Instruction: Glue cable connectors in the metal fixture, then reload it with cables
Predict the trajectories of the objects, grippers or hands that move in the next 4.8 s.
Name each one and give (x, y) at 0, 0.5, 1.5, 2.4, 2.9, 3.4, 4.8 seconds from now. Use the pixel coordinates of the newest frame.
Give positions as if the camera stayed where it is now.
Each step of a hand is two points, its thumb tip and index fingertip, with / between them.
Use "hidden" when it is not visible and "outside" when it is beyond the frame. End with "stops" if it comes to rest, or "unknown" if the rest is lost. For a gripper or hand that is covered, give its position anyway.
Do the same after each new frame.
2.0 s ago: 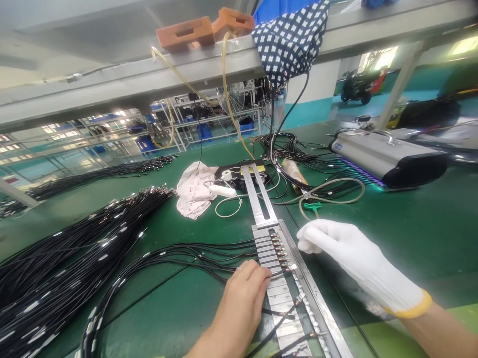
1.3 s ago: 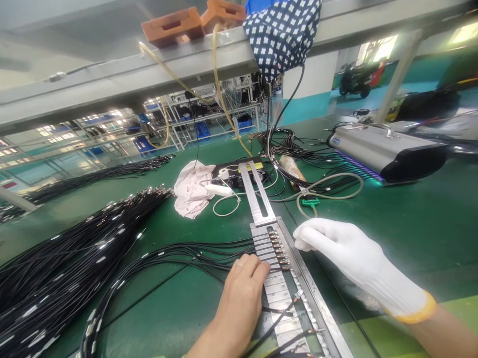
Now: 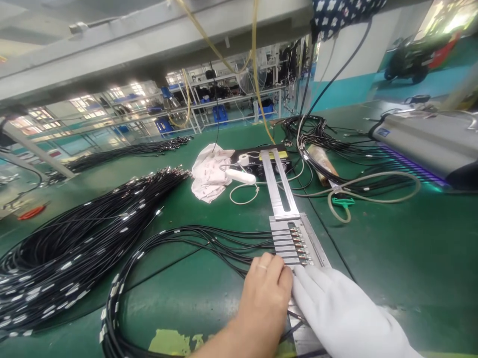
left hand: (283, 280)/(289, 278) (278, 294)/(291, 276) (258, 259)/(278, 247) (265, 258)/(281, 257) (276, 272)/(279, 283) (277, 266)/(284, 274) (278, 269)/(284, 277)
right hand: (313, 296)/(293, 281) (311, 301)/(291, 281) (304, 293)/(290, 280) (319, 237)/(306, 235) (324, 234)/(310, 240) (312, 255)/(325, 277) (314, 260)/(316, 275)

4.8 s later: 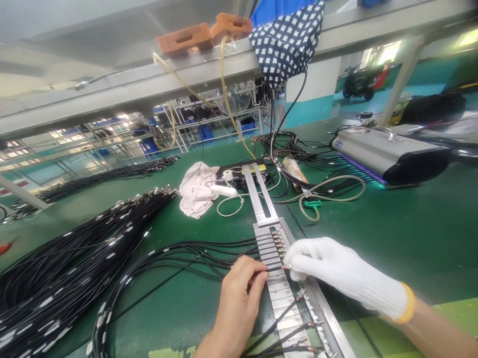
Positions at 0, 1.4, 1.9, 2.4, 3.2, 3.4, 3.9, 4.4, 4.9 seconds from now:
black cable with metal connector: (276, 268) (278, 276) (282, 277) (278, 277) stops
black cable with metal connector: (288, 309) (288, 309) (288, 309) (288, 309) (276, 279) (274, 279) (279, 283) stops
left hand: (263, 271)/(268, 277) (269, 277)/(276, 287) (276, 302)/(280, 285) (269, 297)/(270, 302) (266, 280)/(268, 285) (267, 280)/(268, 285) (266, 281)/(271, 290) (268, 279)/(277, 287) (272, 279)/(280, 288)
right hand: (290, 257)/(296, 271) (295, 271)/(297, 279) (301, 303)/(281, 290) (300, 247)/(286, 248) (287, 261)/(295, 280) (286, 260)/(290, 281) (301, 233)/(299, 249) (300, 237)/(302, 254) (296, 251)/(297, 263)

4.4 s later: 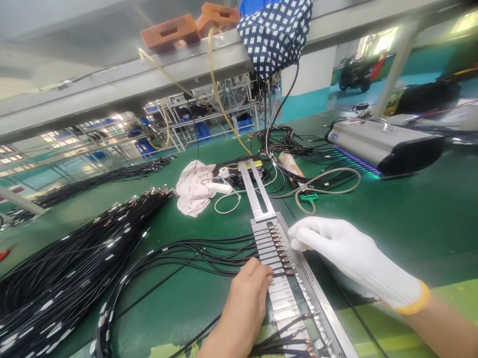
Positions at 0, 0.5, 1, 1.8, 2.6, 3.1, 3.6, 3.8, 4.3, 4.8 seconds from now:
black cable with metal connector: hidden hidden hidden hidden hidden hidden hidden (302, 344) (290, 310) (280, 290)
left hand: (266, 273)/(275, 281) (269, 273)/(278, 282) (274, 291)/(279, 288) (260, 306)/(275, 300) outside/(271, 355) outside/(281, 357) (247, 354)/outside (246, 347)/outside (269, 302)/(276, 317) (269, 293)/(267, 322)
right hand: (295, 231)/(298, 247) (292, 245)/(294, 257) (297, 299)/(289, 299) (289, 245)/(286, 252) (299, 241)/(294, 242) unknown

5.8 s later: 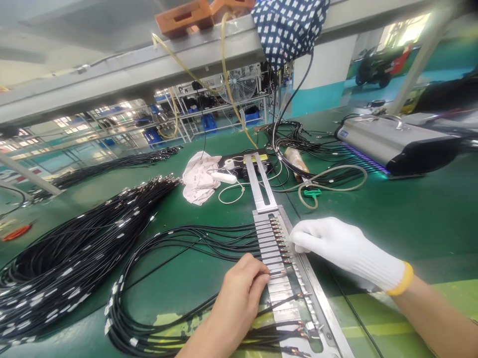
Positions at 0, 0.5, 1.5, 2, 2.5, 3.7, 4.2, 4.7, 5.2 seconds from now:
black cable with metal connector: (277, 273) (279, 268) (280, 268) (275, 266) stops
black cable with metal connector: (285, 300) (285, 300) (285, 300) (285, 300) (285, 300) (273, 266) (279, 275) (279, 274) (282, 274)
left hand: (265, 273)/(269, 282) (269, 267)/(274, 276) (272, 267)/(277, 275) (261, 302)/(273, 274) (259, 292)/(268, 286) (264, 272)/(268, 277) (263, 278)/(272, 280) (257, 281)/(269, 277) (262, 283)/(273, 275)
right hand: (292, 234)/(303, 251) (294, 235)/(301, 250) (284, 254)/(280, 241) (284, 259)/(275, 241) (284, 239)/(277, 232) (285, 251)/(292, 264) (292, 221)/(287, 228) (290, 223)/(286, 229) (289, 226)/(286, 235)

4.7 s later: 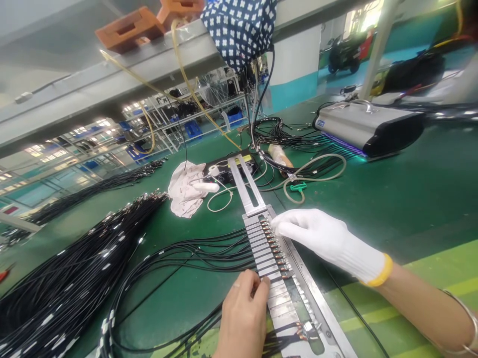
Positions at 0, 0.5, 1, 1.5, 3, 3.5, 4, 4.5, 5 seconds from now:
left hand: (255, 290)/(266, 283) (260, 291)/(269, 281) (264, 284)/(276, 285) (265, 282)/(278, 285) (255, 298)/(257, 307) (255, 291)/(258, 294) (263, 291)/(268, 298) (262, 288)/(269, 296) (266, 288)/(272, 298)
right hand: (277, 225)/(276, 231) (277, 228)/(277, 236) (279, 242)/(276, 246) (283, 272)/(272, 248) (282, 246)/(280, 248) (284, 278)/(281, 283) (280, 230)/(280, 236) (280, 233)/(280, 241) (281, 236)/(279, 245)

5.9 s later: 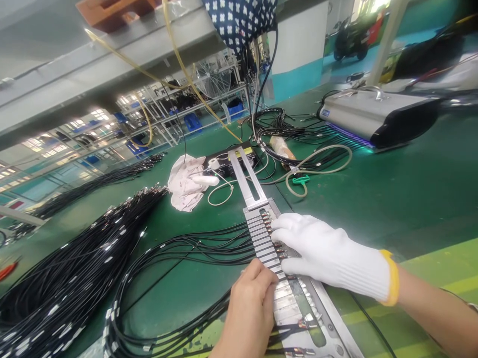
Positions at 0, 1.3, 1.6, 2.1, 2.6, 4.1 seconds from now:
black cable with metal connector: hidden (284, 322) (274, 281) (275, 281) (272, 282) (279, 285)
left hand: (268, 279)/(279, 291) (259, 317)/(265, 331) (254, 291)/(256, 309) (256, 287)/(260, 294) (254, 288)/(258, 292) (263, 292)/(273, 288)
right hand: (285, 260)/(277, 243) (276, 239)/(269, 232) (281, 236)/(277, 236) (289, 262)/(295, 271) (289, 267)/(296, 274) (281, 239)/(280, 245)

